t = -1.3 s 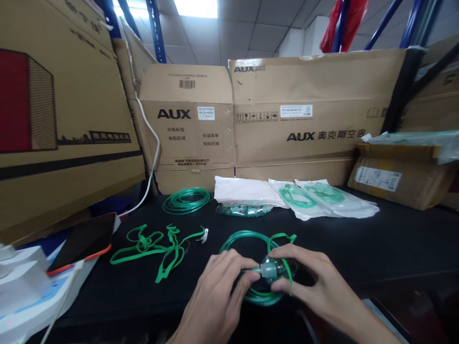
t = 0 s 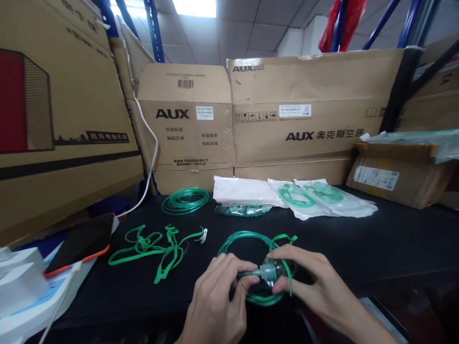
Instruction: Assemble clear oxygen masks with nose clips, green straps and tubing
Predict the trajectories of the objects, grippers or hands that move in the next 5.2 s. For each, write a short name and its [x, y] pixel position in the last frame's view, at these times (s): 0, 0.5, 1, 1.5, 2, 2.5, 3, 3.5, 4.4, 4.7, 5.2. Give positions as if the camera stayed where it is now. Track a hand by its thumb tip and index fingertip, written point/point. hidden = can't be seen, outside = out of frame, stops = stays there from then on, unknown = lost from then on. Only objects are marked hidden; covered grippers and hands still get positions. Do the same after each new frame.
clear oxygen mask with green strap: [278, 271] [278, 271] [276, 271] [277, 273] [277, 274] [277, 271] [277, 269] [277, 273] [279, 272] [284, 272] [287, 263]
left hand: [244, 273]/[254, 277] [245, 274]/[254, 278] [248, 273]/[253, 288] [250, 275]/[254, 286] [251, 276]/[254, 285] [248, 276]/[253, 284] [247, 271]/[256, 266] [244, 275]/[254, 283] [246, 274]/[255, 278] [249, 281]/[255, 284] [255, 282]/[257, 285]
right hand: [269, 282]/[268, 265] [269, 286]/[269, 266] [273, 288]/[268, 264] [273, 291]/[267, 266] [272, 291]/[266, 269] [270, 288]/[266, 264] [270, 282]/[267, 261] [270, 285]/[266, 265] [272, 280]/[265, 263] [278, 230]/[273, 236] [273, 271]/[275, 246]

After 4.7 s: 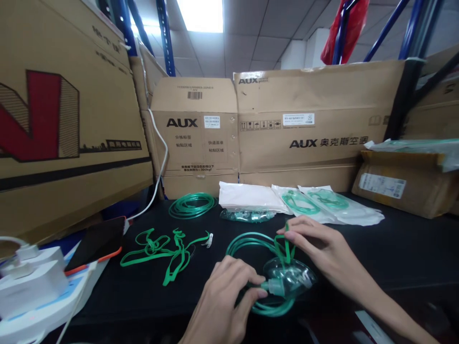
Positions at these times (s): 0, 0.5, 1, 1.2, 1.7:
clear oxygen mask with green strap: [290, 278] [292, 270] [293, 267] [290, 265] [293, 263]
coiled green tubing: [258, 272] [251, 265] [255, 271] stops
left hand: [255, 286]/[261, 289] [261, 287]/[263, 290] [274, 226]/[271, 227] [280, 235]/[278, 226] [255, 192]/[257, 196]
right hand: [284, 236]/[278, 242] [278, 277]/[281, 252] [278, 272]/[278, 252] [278, 273]/[279, 251] [281, 264]/[284, 241]

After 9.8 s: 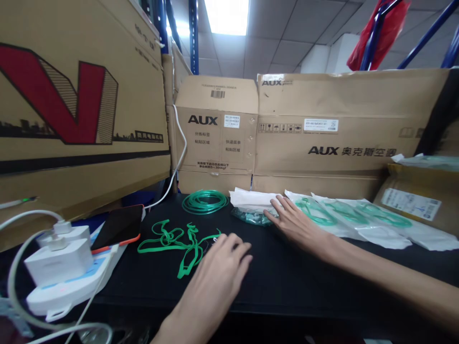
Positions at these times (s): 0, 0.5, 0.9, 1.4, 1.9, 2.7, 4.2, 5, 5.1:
clear oxygen mask: [259, 218] [264, 219] [272, 259] [281, 266] [281, 270] [281, 270] [286, 260] [277, 263] [278, 264]
metal nose clip: hidden hidden [260, 260] [263, 258] [265, 255] [267, 265] [287, 256] [278, 254] [276, 252]
left hand: [246, 257]/[253, 249] [221, 239]/[230, 242] [259, 251]/[265, 253] [267, 262]/[267, 248] [266, 259]/[266, 245] [267, 260]/[267, 250] [288, 263]/[290, 262] [275, 253]/[272, 267] [275, 254]/[271, 268]
right hand: [282, 219]/[264, 214] [277, 226]/[269, 220] [279, 270]/[268, 243] [279, 274]/[270, 256] [279, 279]/[267, 257] [277, 281]/[267, 256] [300, 253]/[304, 262] [278, 254]/[267, 237] [277, 259]/[267, 244]

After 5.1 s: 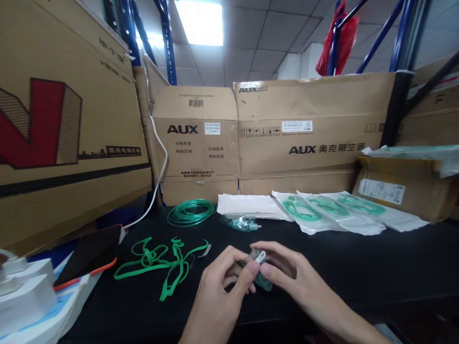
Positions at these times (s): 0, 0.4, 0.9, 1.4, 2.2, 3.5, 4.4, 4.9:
clear oxygen mask: [262, 270] [266, 271] [264, 272] [263, 273] [264, 272] [265, 273] [268, 279] [269, 280]
metal nose clip: [260, 258] [262, 264] [262, 263] [261, 266] [261, 264] [264, 268] [268, 272] [268, 274]
left hand: [258, 261]/[256, 276] [264, 266]/[260, 275] [264, 264]/[265, 262] [265, 271]/[265, 268] [262, 265]/[266, 266] [262, 273]/[265, 264] [264, 275]/[268, 270] [265, 277]/[270, 272]
right hand: [259, 266]/[251, 251] [257, 277]/[259, 260] [263, 269]/[260, 264] [259, 275]/[265, 270] [267, 269]/[265, 265] [266, 272]/[270, 274] [270, 277]/[272, 281] [269, 279]/[275, 286]

